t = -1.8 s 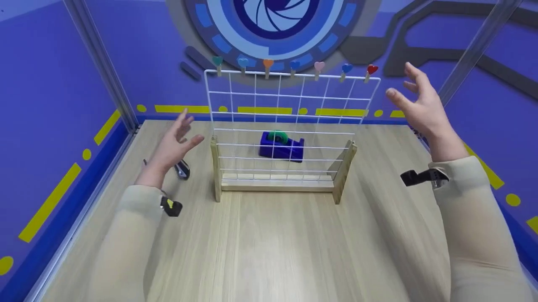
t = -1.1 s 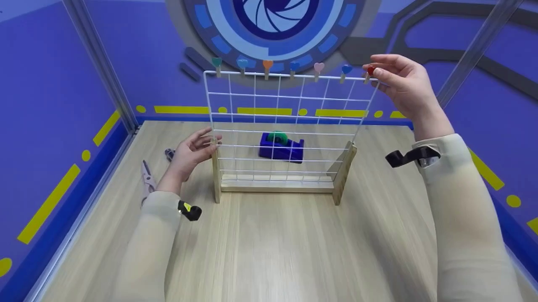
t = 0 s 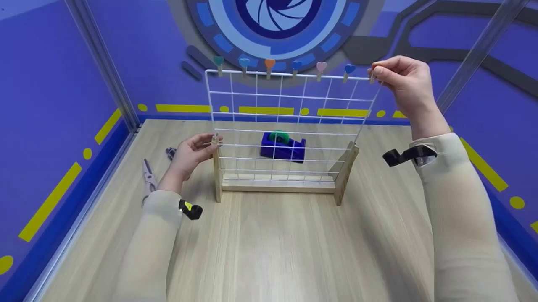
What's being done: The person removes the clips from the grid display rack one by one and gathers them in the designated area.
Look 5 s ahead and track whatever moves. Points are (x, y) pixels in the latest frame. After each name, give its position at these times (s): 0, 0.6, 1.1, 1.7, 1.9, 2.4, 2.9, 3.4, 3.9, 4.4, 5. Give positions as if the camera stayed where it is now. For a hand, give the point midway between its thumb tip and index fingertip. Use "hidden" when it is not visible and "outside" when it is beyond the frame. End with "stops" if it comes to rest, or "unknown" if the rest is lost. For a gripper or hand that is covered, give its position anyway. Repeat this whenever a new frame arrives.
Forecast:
red heart clip: (373, 74) (395, 67) (331, 136) (291, 187) (284, 199) (277, 215) stops
right hand: (376, 71) (397, 68) (333, 137) (292, 188) (286, 199) (278, 216) (279, 217) (283, 211) (295, 188) (330, 132) (365, 53)

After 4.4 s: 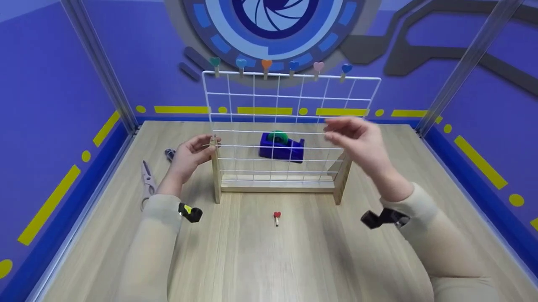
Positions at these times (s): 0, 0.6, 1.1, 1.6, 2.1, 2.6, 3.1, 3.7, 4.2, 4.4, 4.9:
blue heart clip: (346, 71) (346, 71) (345, 71) (344, 71) (352, 62) (345, 88) (326, 134) (300, 185) (289, 212) (287, 215) (286, 217)
right hand: (328, 132) (361, 52) (349, 68) (347, 73) (355, 62) (347, 83) (327, 134) (300, 186) (290, 213) (288, 217) (287, 218)

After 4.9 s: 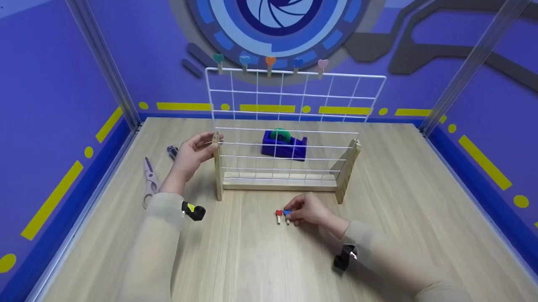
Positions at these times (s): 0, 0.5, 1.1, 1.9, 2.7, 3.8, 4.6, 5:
pink heart clip: (322, 67) (322, 67) (322, 67) (322, 67) (321, 68) (326, 60) (331, 91) (321, 135)
right hand: (289, 217) (290, 213) (308, 172) (342, 67) (323, 66) (330, 60) (332, 90) (322, 136)

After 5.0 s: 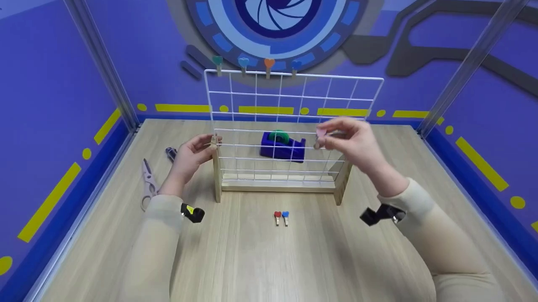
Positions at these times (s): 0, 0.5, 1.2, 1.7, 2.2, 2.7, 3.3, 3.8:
pink heart clip: (319, 137) (306, 184) (295, 215) stops
right hand: (321, 137) (307, 184) (297, 214) (295, 218) (297, 215) (310, 176) (321, 97) (306, 56)

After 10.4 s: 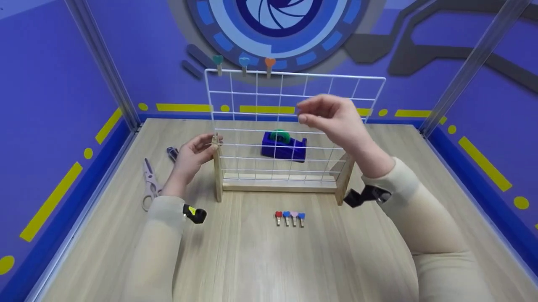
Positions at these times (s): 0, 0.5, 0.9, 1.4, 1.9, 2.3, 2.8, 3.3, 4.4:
orange heart clip: (270, 66) (270, 66) (270, 66) (269, 67) (270, 66) (277, 61) (286, 95) (289, 134) (285, 226)
right hand: (301, 117) (285, 57) (275, 54) (271, 67) (273, 64) (281, 58) (288, 95) (291, 135) (285, 226)

